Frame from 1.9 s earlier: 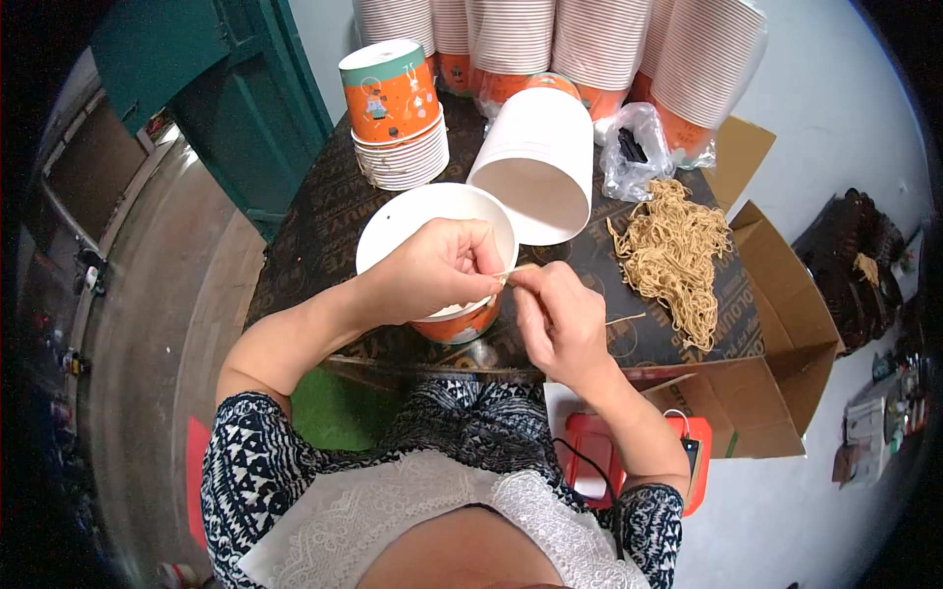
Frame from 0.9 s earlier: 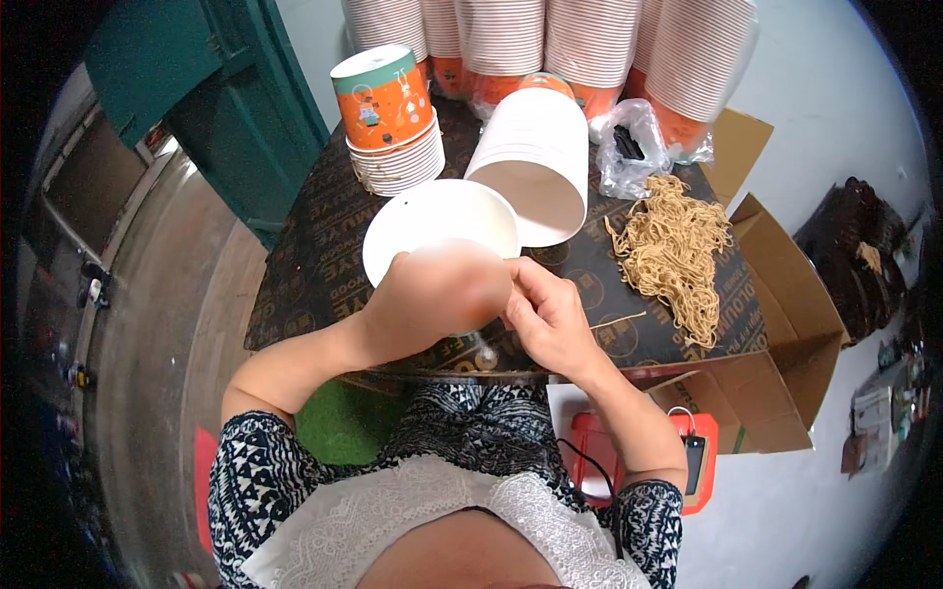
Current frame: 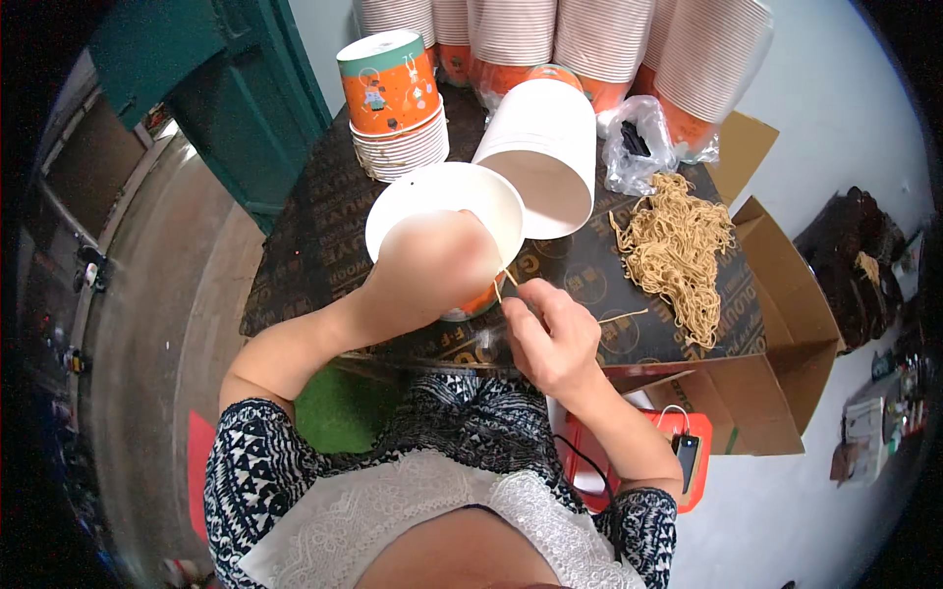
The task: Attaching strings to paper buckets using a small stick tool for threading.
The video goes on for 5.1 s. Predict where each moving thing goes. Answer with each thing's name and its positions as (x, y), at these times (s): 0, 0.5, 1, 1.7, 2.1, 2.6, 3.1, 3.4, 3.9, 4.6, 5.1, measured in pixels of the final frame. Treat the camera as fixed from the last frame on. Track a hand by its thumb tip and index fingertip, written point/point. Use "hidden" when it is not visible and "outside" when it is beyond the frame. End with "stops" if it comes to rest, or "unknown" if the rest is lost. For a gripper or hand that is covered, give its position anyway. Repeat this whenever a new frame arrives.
tan string: (505, 280) (505, 278) (504, 289) (517, 298) (518, 295) (574, 285) (555, 243) (551, 254) (526, 287) (521, 259) (524, 254)
left hand: (473, 251)/(471, 255) (491, 267)/(498, 259) (494, 279)/(491, 270) (482, 272)/(479, 274) (444, 226)/(450, 231) (375, 276)/(375, 263) (521, 348)/(525, 326) (534, 374)/(531, 372) (490, 380)/(482, 378) (428, 325)/(426, 329) (423, 329)/(422, 335)
right hand: (515, 317)/(515, 301) (514, 269)/(508, 280) (509, 268)/(498, 280) (525, 318)/(530, 305) (546, 321)/(547, 316) (603, 329)/(592, 341) (620, 273)/(601, 293) (597, 289)/(581, 302) (509, 375)/(511, 357) (502, 314)/(514, 325) (502, 314)/(512, 319)

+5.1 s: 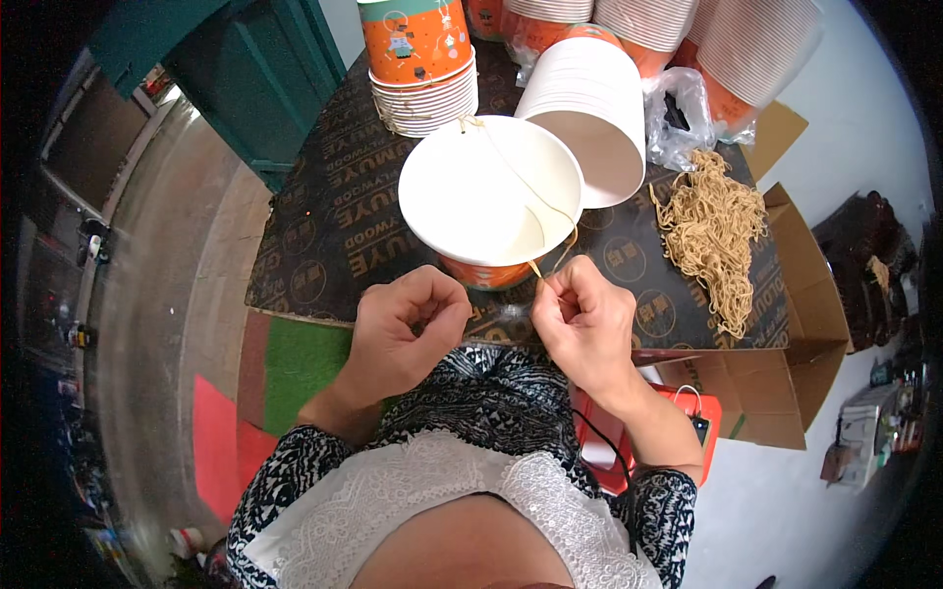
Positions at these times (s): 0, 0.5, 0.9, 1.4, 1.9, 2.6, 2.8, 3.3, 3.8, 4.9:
left hand: (460, 308)/(459, 315) (486, 214)/(492, 198) (516, 256)/(495, 265) (544, 264)/(535, 273) (555, 286)/(558, 269) (554, 262)/(556, 258) (547, 263)/(549, 258) (537, 278)/(535, 264) (532, 257)/(533, 252) (520, 240)/(518, 238)
right hand: (544, 292)/(556, 299) (540, 282)/(550, 289) (542, 276)/(549, 281) (543, 290)/(546, 285) (592, 272)/(591, 260) (574, 264)/(579, 252) (565, 276)/(573, 272) (563, 261)/(567, 251) (564, 262)/(561, 244) (552, 306)/(554, 287)

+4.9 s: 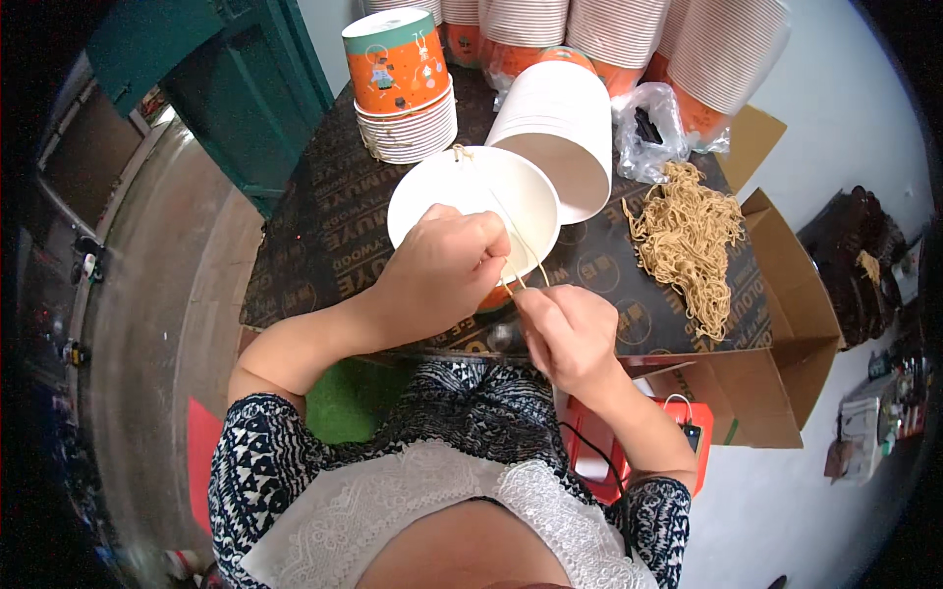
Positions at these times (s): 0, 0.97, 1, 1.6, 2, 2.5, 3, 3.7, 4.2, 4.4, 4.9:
orange paper bucket: (476, 218) (481, 219) (480, 219) (474, 218) (470, 220) (380, 216) (259, 57) (394, 37) (396, 61) stops
orange paper bucket: (558, 175) (558, 175) (558, 175) (558, 175) (558, 175) (558, 175) (558, 175) (558, 175) (551, 174) (547, 180) (473, 236)
tan string: (525, 247) (510, 232) (510, 233) (529, 251) (535, 254) (475, 245) (318, 123) hidden hidden hidden hidden
left hand: (490, 253)/(487, 251) (501, 285)/(493, 278) (502, 286)/(494, 280) (479, 273)/(480, 273) (441, 246)/(436, 235) (301, 188)/(288, 200) (326, 20)/(323, 22) (468, 96)/(463, 92) (486, 162)/(475, 157) (480, 172)/(471, 168) (389, 199)/(408, 166)
right hand: (524, 315)/(523, 296) (516, 282)/(512, 292) (518, 281)/(511, 291) (527, 296)/(528, 279) (525, 315)/(522, 311) (522, 335)/(510, 314) (630, 320)/(626, 310) (619, 300)/(619, 294) (602, 199)/(615, 193) (602, 203)/(611, 202) (650, 267)/(646, 262)

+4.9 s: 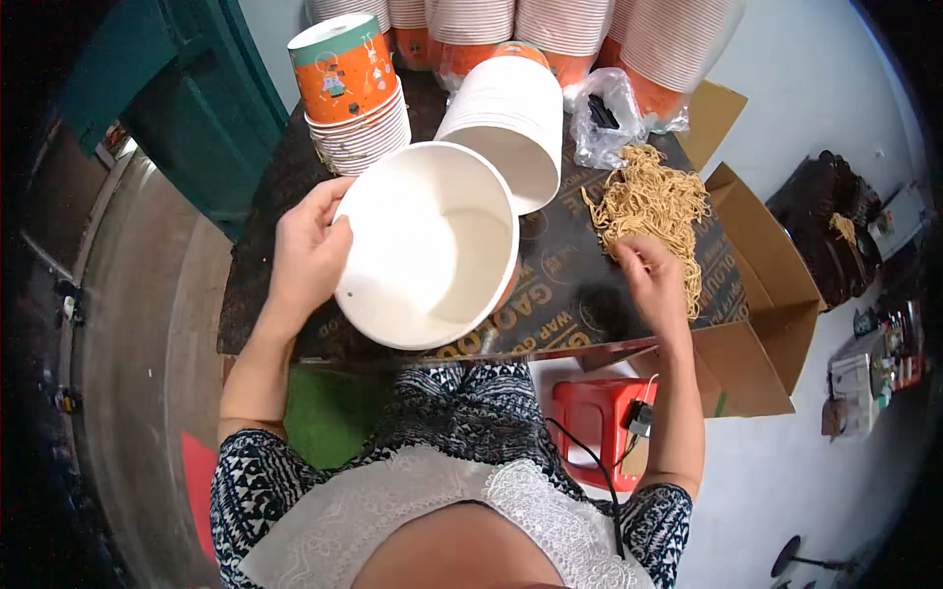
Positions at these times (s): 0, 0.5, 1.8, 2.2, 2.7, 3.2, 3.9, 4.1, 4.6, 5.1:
orange paper bucket: (429, 246) (406, 237) (406, 237) (406, 237) (406, 237) (406, 237) (406, 237) (406, 237) (406, 237) (413, 249)
tan string: hidden hidden (604, 224) (602, 224) (559, 321) (507, 367) (471, 345) (465, 363) (447, 369) (482, 317)
left hand: (345, 216)/(360, 181) (294, 226)/(289, 202) (593, 223)/(596, 214) (601, 224)/(600, 224) (477, 419)/(469, 426) (462, 384)/(459, 376) (427, 352)/(431, 362) (452, 370)/(450, 369) (409, 354)/(405, 350) (394, 305)/(392, 300)
right hand: (614, 254)/(610, 249) (615, 223)/(615, 213) (612, 222)/(616, 229) (600, 241)/(591, 207) (605, 224)/(598, 209) (564, 289)/(546, 241) (513, 350)/(504, 361) (476, 358)/(463, 333) (461, 367)/(462, 370) (489, 328)/(496, 335)

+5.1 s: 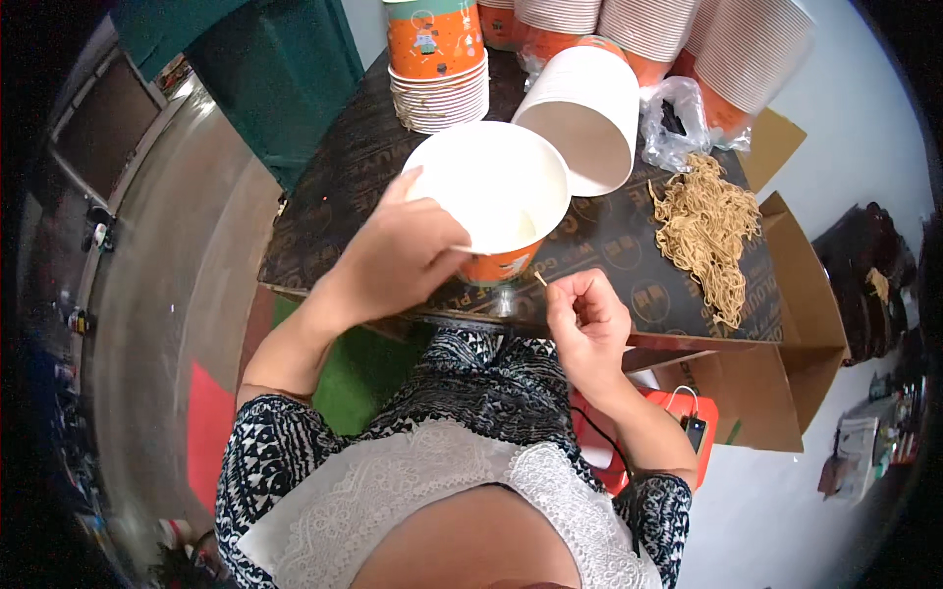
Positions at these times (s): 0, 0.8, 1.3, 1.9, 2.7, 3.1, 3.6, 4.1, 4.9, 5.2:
tan string: (542, 280) (541, 273) (546, 268) (538, 271) (569, 237) (561, 230) (564, 244) (554, 235) (549, 230) (546, 243)
left hand: (458, 253)/(458, 246) (490, 222)/(504, 215) (527, 256)/(536, 253) (534, 264)/(519, 267) (539, 257)/(538, 254) (538, 257)/(542, 254) (535, 255)/(533, 245) (535, 250)/(530, 248) (528, 252)/(524, 247) (522, 236)/(512, 234)
right hand: (548, 292)/(552, 300) (548, 282)/(557, 288) (541, 271)/(550, 277) (533, 277)/(532, 282) (590, 266)/(581, 248) (561, 264)/(563, 242) (553, 271)/(558, 265) (553, 247)/(555, 238) (556, 253)/(551, 244) (557, 263)/(558, 257)

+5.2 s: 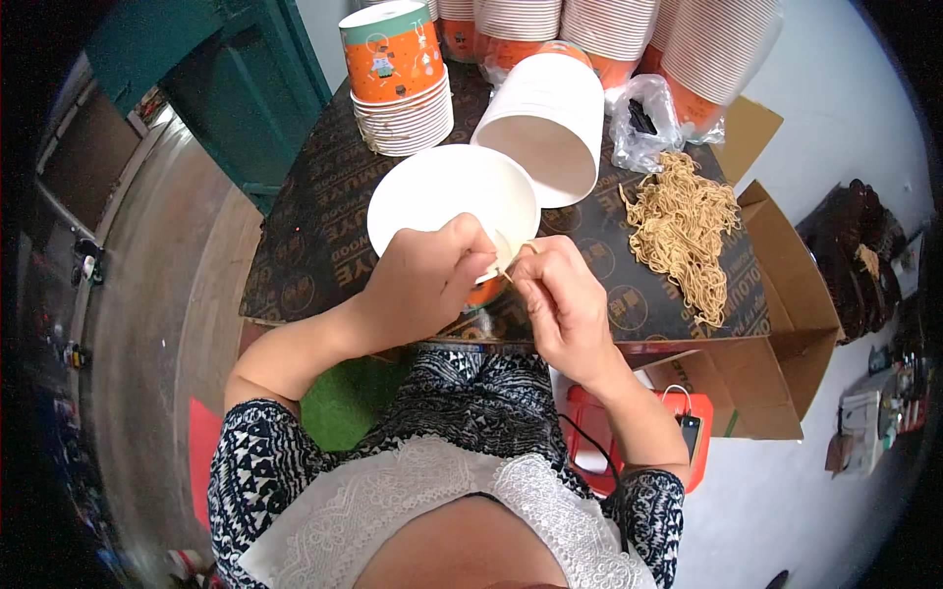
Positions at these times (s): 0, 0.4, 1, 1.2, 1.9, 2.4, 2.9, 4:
tan string: (511, 264) (506, 267) (517, 272) (515, 274) (519, 281) (517, 292) (525, 279) (571, 223)
left hand: (486, 258)/(477, 257) (477, 235)/(471, 236) (504, 259)/(500, 250) (501, 260)/(502, 253) (507, 269)/(505, 265) (490, 258)/(485, 259) (396, 197)/(422, 190) (545, 369)/(544, 349)
right hand: (525, 282)/(524, 277) (526, 296)/(518, 283) (521, 256)/(515, 269) (521, 257)/(511, 268) (527, 261)/(510, 274) (530, 319)/(536, 307) (566, 307)/(563, 304) (639, 259)/(617, 286)

